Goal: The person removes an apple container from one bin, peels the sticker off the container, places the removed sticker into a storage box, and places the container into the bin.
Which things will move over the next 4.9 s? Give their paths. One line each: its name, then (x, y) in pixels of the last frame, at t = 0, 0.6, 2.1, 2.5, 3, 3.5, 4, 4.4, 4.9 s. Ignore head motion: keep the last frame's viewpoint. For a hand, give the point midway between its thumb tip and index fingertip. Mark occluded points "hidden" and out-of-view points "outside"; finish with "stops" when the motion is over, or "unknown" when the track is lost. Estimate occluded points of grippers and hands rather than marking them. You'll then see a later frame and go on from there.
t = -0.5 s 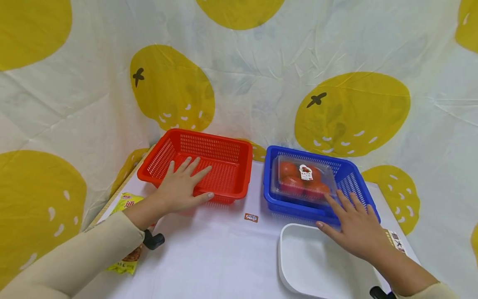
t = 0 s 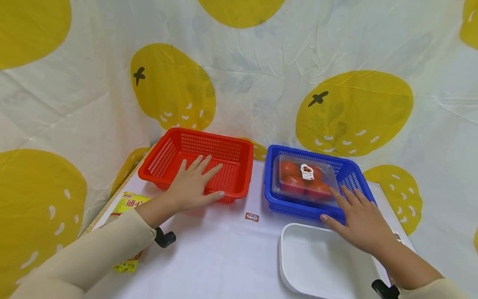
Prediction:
left hand: (226, 179) (250, 176) (296, 182) (287, 181) (281, 183) stops
right hand: (331, 204) (335, 199) (342, 183) (341, 178) (342, 170) (342, 168) (337, 170) (335, 170) (333, 171)

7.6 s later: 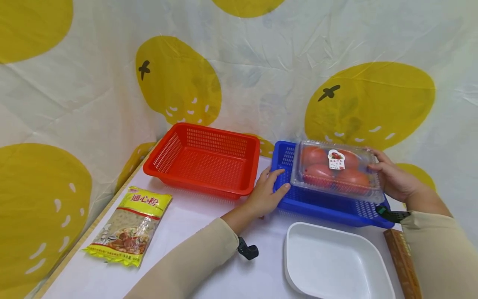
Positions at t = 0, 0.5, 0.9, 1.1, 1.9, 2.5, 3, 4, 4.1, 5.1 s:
clear plastic container of red fruit: (337, 169) (343, 170) (339, 174) (330, 175) (292, 181) (256, 189) (228, 204) (206, 236) (204, 238) (199, 242)
left hand: (292, 177) (297, 164) (295, 152) (292, 149) (263, 148) (227, 153) (197, 173) (178, 195) (178, 197) (182, 207)
right hand: (372, 156) (381, 157) (377, 161) (369, 162) (333, 166) (301, 176) (274, 188) (250, 219) (248, 221) (244, 224)

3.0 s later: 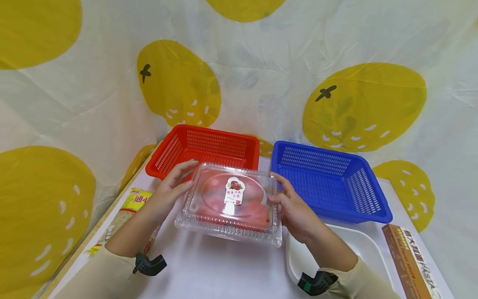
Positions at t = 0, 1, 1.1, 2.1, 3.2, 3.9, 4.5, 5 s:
clear plastic container of red fruit: (232, 202) (210, 233) (208, 235) (203, 239) stops
white fruit label sticker: (234, 191) (234, 191) (234, 191) (234, 191) (234, 191) (234, 191) (234, 191) (206, 232)
left hand: (200, 172) (182, 194) (182, 196) (186, 206) (188, 212) stops
right hand: (275, 186) (252, 217) (250, 219) (246, 221) (234, 214) (219, 212) (207, 217) (206, 221)

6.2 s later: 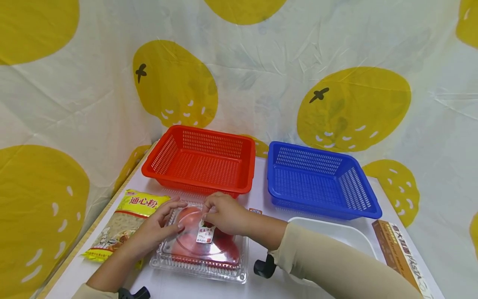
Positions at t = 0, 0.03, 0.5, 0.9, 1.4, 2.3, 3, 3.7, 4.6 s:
white fruit label sticker: (205, 231) (205, 231) (219, 221) (248, 220) (288, 233) (313, 259) stops
right hand: (208, 219) (208, 219) (223, 208) (255, 210) (295, 221) (318, 252) (318, 251) (315, 246) (278, 211)

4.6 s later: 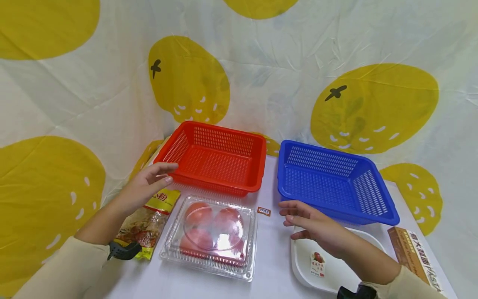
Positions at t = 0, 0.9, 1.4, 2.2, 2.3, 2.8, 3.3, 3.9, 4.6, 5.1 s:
clear plastic container of red fruit: (212, 234) (212, 234) (212, 234) (211, 233) (211, 234) (210, 234) (216, 233) (217, 221) (228, 164) (221, 148)
left hand: (179, 174) (172, 147) (171, 146) (172, 152) stops
right hand: (287, 212) (262, 211) (255, 215) (250, 220) (249, 220) (249, 221) (255, 218) (261, 200) (271, 148) (258, 132)

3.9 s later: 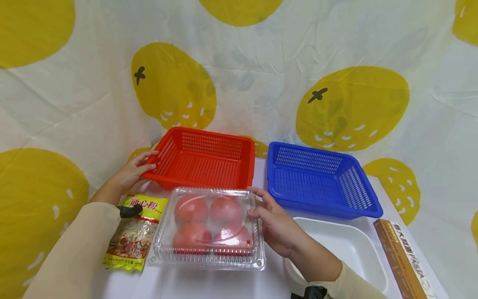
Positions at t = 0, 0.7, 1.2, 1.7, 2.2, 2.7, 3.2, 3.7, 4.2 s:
clear plastic container of red fruit: (210, 225) (218, 168) (211, 152) (204, 149) (197, 153) (194, 153) (194, 153) stops
right hand: (252, 201) (260, 150) (247, 135) (234, 136) (227, 139) (224, 137) (223, 137) (224, 139) (223, 144)

